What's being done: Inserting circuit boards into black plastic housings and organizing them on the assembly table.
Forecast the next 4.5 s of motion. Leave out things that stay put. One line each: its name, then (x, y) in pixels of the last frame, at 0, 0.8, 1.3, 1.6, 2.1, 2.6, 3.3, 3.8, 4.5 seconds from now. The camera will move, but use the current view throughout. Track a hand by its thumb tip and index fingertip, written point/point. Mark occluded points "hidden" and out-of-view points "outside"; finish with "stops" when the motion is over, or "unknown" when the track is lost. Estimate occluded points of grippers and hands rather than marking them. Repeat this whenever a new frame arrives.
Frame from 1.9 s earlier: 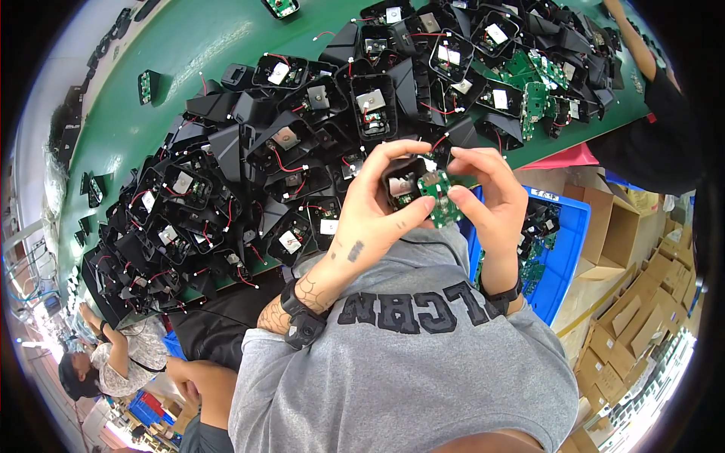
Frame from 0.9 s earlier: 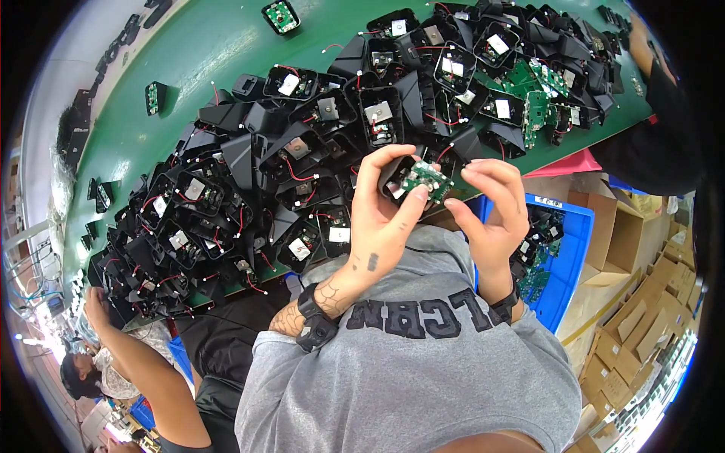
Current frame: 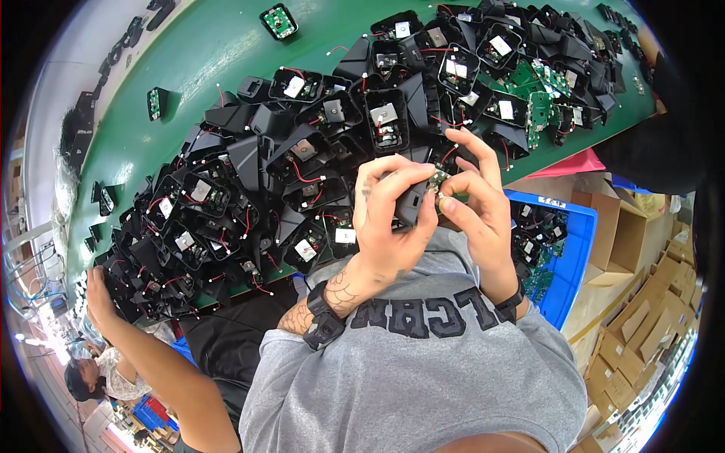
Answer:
black plastic housing: (410, 202) (402, 219) (395, 195) (393, 191) (394, 194) (403, 210) (412, 203) (429, 198) (455, 137)
green circuit board: (438, 183) (439, 191) (428, 193) (423, 189) (423, 189) (441, 201) (418, 204) (428, 199) (451, 139)
left hand: (428, 193)/(420, 166) (426, 204)/(423, 186) (420, 201)/(402, 157) (418, 196)/(404, 150) (419, 201)/(400, 154) (421, 216)/(419, 167) (417, 222)/(419, 139) (429, 224)/(432, 137) (445, 165)/(442, 103)
right hand: (444, 205)/(446, 201) (432, 212)/(436, 211) (437, 217)/(458, 196) (443, 224)/(434, 215) (440, 201)/(453, 183) (439, 244)/(459, 199) (425, 233)/(416, 203) (433, 205)/(426, 156) (466, 123)/(465, 91)

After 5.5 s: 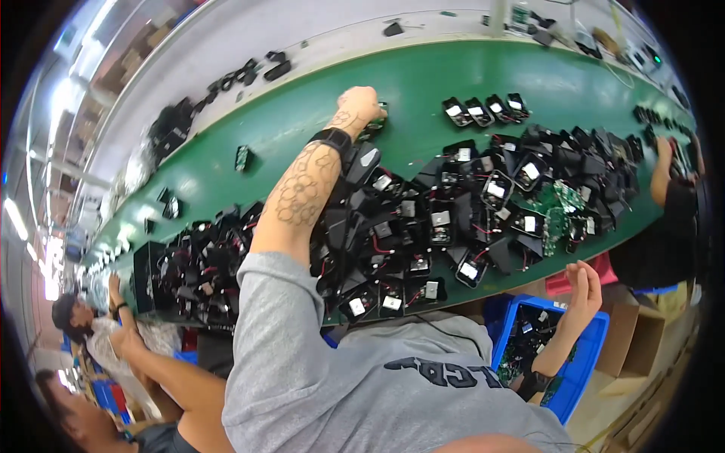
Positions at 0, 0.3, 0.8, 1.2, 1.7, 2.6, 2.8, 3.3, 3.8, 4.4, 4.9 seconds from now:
black plastic housing: (457, 112) (455, 113) (448, 82) (516, 342) (481, 348) (468, 372) (424, 381) (355, 243) (349, 310) (320, 349) (303, 229)
blue plastic crate of parts: (544, 353) (544, 353) (544, 353) (519, 378) (525, 384) (573, 347) stops
left hand: (386, 115)/(370, 107) (449, 106)/(427, 106) (422, 70)/(423, 62) (491, 336)/(509, 332) (495, 353)/(478, 354) (489, 369)/(487, 368) (443, 370)/(468, 357) (335, 225)/(343, 227) (320, 308)/(336, 267) (289, 213)/(323, 168) (274, 240)/(278, 205)
right hand: (583, 272)/(579, 264) (572, 259)/(569, 250) (568, 349)/(589, 346) outside outside (447, 388)/(454, 381) unknown

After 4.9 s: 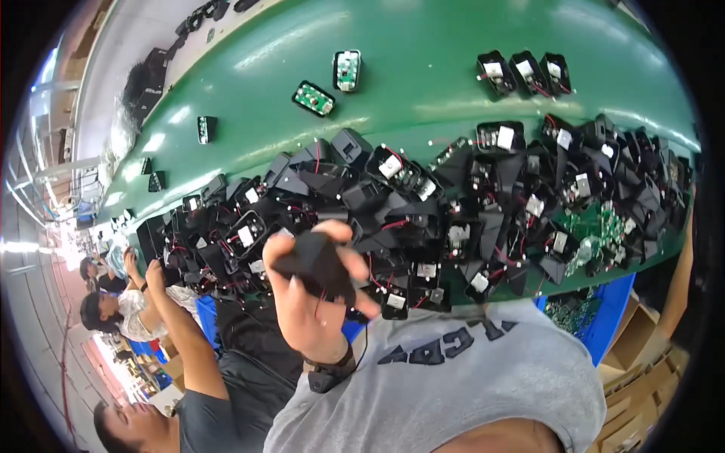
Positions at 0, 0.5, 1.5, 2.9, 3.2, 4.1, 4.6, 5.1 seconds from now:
black plastic housing: (317, 266) (416, 301) (521, 255) (533, 206) (530, 209) (524, 217) (518, 215) (514, 200)
green circuit board: hidden hidden (601, 238) (541, 209) (540, 208) (537, 217) (541, 230) (537, 214)
left hand: (282, 278)/(274, 225) (407, 322)/(378, 248) (526, 270)/(516, 205) (542, 229)/(532, 164) (543, 226)/(539, 174) (536, 223)/(535, 187) (531, 211)/(527, 177) (531, 208)/(523, 167)
right hand: (421, 275)/(423, 269) (479, 324)/(475, 314) (607, 249)/(612, 242) (550, 240)/(562, 219) (548, 243)/(559, 219) (548, 242)/(558, 238) (552, 290)/(566, 278) (537, 255)/(549, 238)

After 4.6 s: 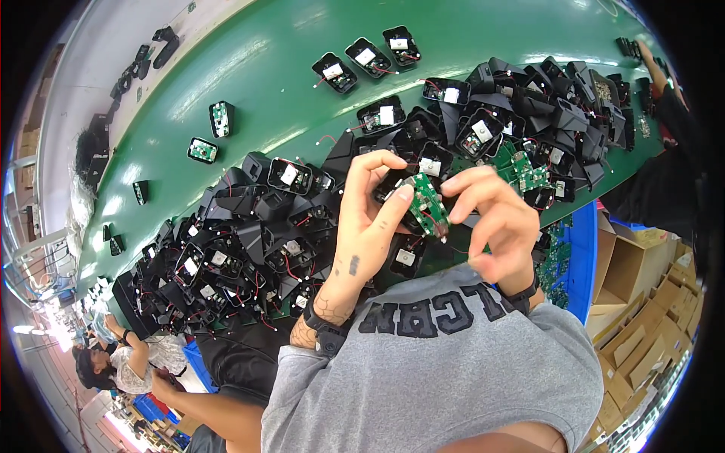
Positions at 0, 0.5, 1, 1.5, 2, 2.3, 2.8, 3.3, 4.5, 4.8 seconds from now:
black plastic housing: (397, 197) (387, 184) (395, 206) (391, 204) (389, 203) hidden hidden hidden (389, 216) (395, 207)
green circuit board: (426, 205) (419, 190) (421, 195) (418, 181) (413, 176) (424, 184) (425, 188) (420, 191) (424, 225) (427, 220)
left hand: (411, 189)/(398, 158) (408, 186)/(389, 150) (414, 202)/(406, 182) (410, 187)/(401, 179) (406, 185)/(397, 177) (413, 193)/(414, 178) (415, 199)/(417, 181) (413, 201)/(415, 185) (417, 241)/(397, 197) (411, 211)/(416, 159)
right hand: (461, 261)/(472, 245) (438, 230)/(441, 210) (453, 198)/(449, 181) (436, 198)/(444, 183) (431, 201)/(433, 193) (431, 203)/(436, 197) (433, 206)/(435, 199) (431, 203)/(434, 196) (428, 275)/(427, 213) (422, 269)/(428, 219)

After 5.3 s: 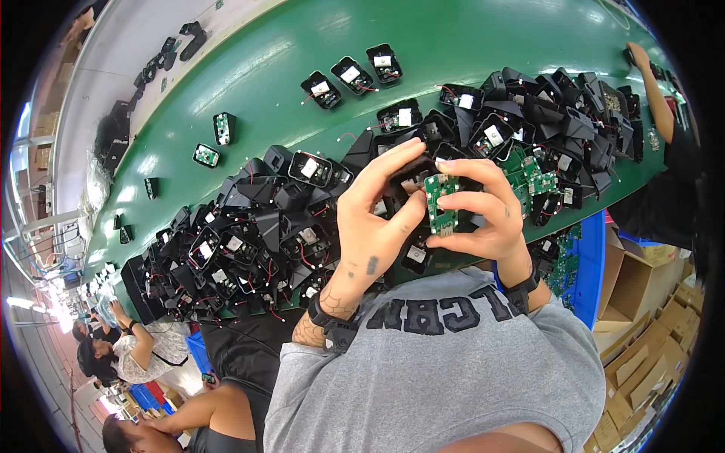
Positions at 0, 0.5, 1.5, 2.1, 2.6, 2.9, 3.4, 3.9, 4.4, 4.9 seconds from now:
black plastic housing: (410, 188) (423, 190) (444, 187) (443, 95) (442, 44) (431, 48) stops
green circuit board: (442, 204) (437, 198) (442, 186) (442, 94) (441, 46) (432, 47) stops
black plastic housing: (322, 91) (322, 91) (322, 91) (322, 91) (300, 94) (385, 176) (435, 230) (417, 222) (419, 260) (422, 300)
green circuit board: hidden hidden hidden hidden hidden hidden hidden hidden (535, 173) (493, 304)
left hand: (420, 194)/(413, 144) (424, 198)/(428, 141) (439, 216)/(424, 139) (358, 130)/(335, 104) (308, 85)/(301, 72) (383, 184)/(389, 141) (441, 251)/(432, 196) (402, 230)/(396, 183) (411, 283)/(402, 234) (424, 321)/(420, 281)
right hand: (430, 247)/(445, 201) (436, 238)/(440, 196) (453, 186)/(444, 147) (453, 98)/(441, 74) (435, 33)/(433, 13) (400, 210)/(392, 192) (455, 258)/(460, 251) (542, 211)/(560, 205) (527, 179)/(552, 175) (489, 327)/(510, 292)

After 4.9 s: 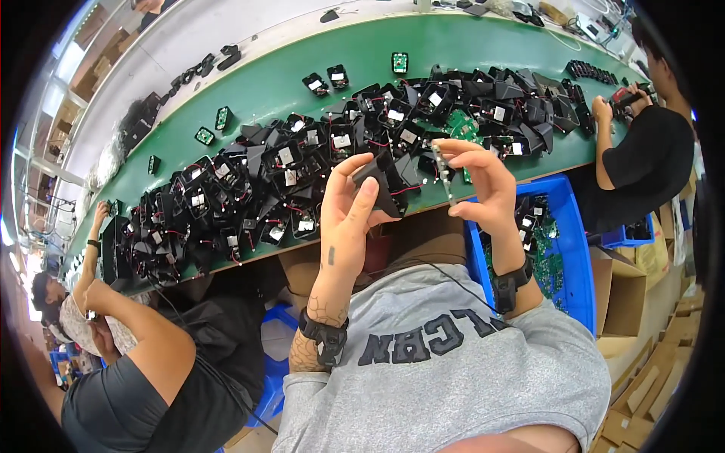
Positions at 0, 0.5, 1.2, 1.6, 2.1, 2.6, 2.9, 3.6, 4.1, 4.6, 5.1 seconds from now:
black plastic housing: (376, 190) (399, 172) (383, 153) (363, 148) (357, 148) (358, 154) (359, 157) (370, 158) hidden hidden hidden
green circuit board: (443, 173) (447, 170) (396, 158) (376, 143) (371, 141) (377, 154) (371, 150) (379, 148) (384, 152) (387, 152) (389, 145)
left hand: (373, 178)/(370, 156) (393, 165)/(389, 143) (389, 153)/(386, 132) (374, 144)/(370, 129) (368, 144)/(360, 121) (376, 156)/(379, 130) (371, 153)/(370, 129) (377, 156)/(371, 129) (380, 163)/(379, 131) (382, 163)/(380, 126) (388, 157)/(382, 121)
right hand: (451, 211)/(455, 157) (453, 211)/(448, 164) (410, 186)/(398, 150) (393, 147)/(390, 137) (392, 160)/(390, 148) (391, 164)/(394, 152) (388, 167)/(392, 156) (388, 161)/(395, 154) (388, 158)/(396, 153) (390, 155)/(395, 152) (395, 150)/(404, 151)

